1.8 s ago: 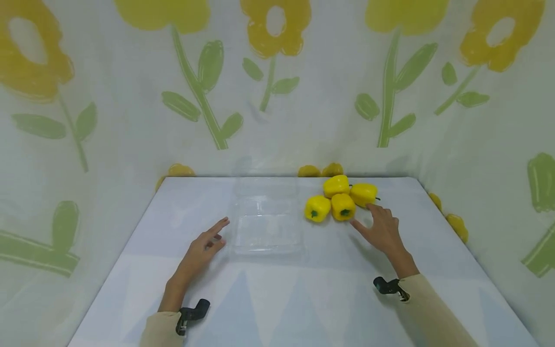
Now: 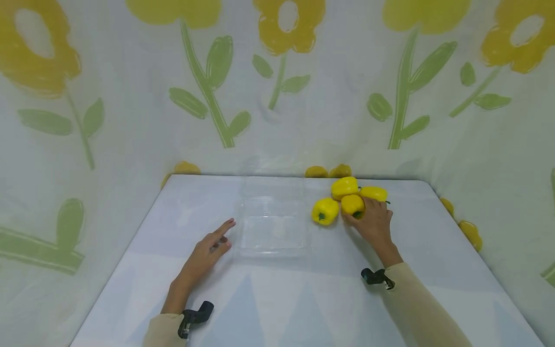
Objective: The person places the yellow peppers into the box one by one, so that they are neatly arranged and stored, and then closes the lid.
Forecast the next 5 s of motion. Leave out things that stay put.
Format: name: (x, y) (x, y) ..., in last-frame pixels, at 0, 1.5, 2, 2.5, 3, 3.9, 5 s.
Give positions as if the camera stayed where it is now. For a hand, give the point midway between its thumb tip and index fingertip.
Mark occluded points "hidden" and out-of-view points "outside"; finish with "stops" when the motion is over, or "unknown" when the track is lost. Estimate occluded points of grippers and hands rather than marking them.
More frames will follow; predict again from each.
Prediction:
yellow bell pepper: (352, 206) (353, 208) (342, 208) (330, 208) (319, 209) (300, 208) (280, 211)
right hand: (353, 206) (357, 209) (345, 210) (334, 209) (322, 211) (302, 209) (282, 212)

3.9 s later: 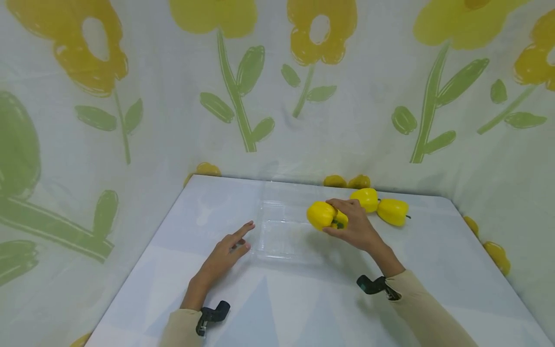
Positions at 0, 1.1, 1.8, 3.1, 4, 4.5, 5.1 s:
yellow bell pepper: (321, 215) (301, 217) (291, 217) (277, 220) stops
right hand: (323, 217) (302, 218) (291, 219) (277, 220) (274, 220) (278, 217) (317, 210)

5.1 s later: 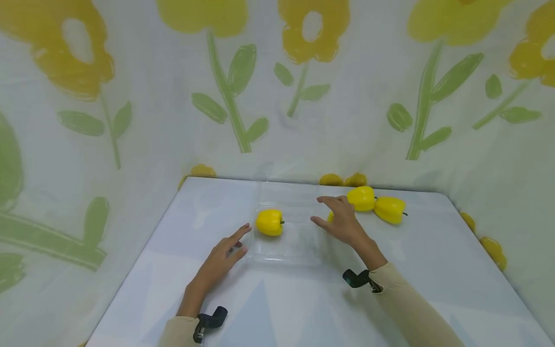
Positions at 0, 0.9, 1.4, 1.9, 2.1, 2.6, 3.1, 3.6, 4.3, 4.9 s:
yellow bell pepper: (332, 218) (332, 218) (338, 217) (337, 215) (338, 216) (344, 215) (344, 212) (338, 209) (331, 208) (319, 208)
right hand: (312, 210) (348, 215) (342, 215) (340, 212) (342, 213) (349, 214) (349, 212) (344, 211) (337, 209) (325, 209)

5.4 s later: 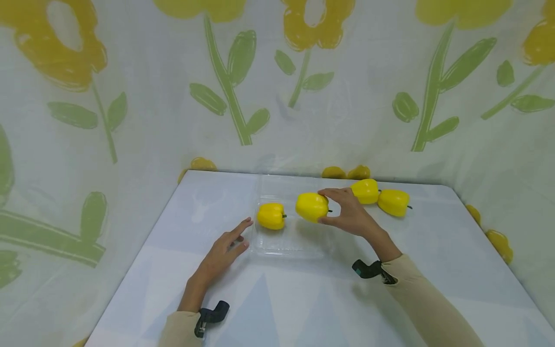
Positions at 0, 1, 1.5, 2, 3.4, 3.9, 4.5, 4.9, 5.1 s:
yellow bell pepper: (312, 206) (305, 212) (304, 216) stops
right hand: (316, 208) (309, 213) (308, 216) (308, 217) (348, 206) (370, 201) (385, 200) (394, 198) (396, 197)

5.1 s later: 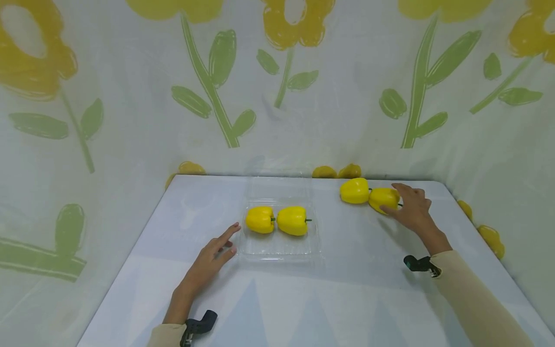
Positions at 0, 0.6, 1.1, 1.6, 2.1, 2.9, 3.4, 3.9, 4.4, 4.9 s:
yellow bell pepper: (384, 200) (384, 200) (386, 202) (385, 204) (381, 207) (363, 213) (348, 216) (332, 219) (316, 221) (304, 225)
right hand: (385, 196) (389, 198) (390, 200) (390, 201) (388, 207) (370, 213) (354, 216) (338, 219) (321, 222) (308, 224)

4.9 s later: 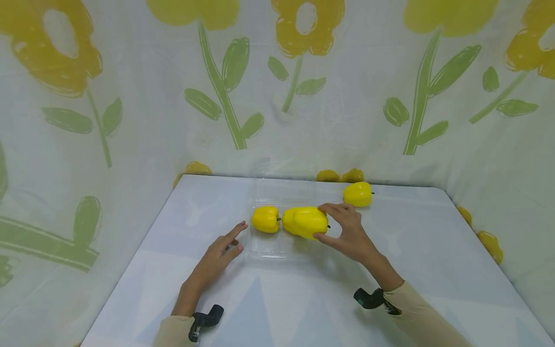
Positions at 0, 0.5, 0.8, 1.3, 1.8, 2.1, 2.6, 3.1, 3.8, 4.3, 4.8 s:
yellow bell pepper: (310, 223) (295, 225) (286, 227) (275, 230) (268, 234) (265, 235) stops
right hand: (314, 223) (299, 225) (290, 228) (278, 231) (271, 235) (269, 236) (269, 237) (269, 236) (267, 237) (269, 238) (289, 225)

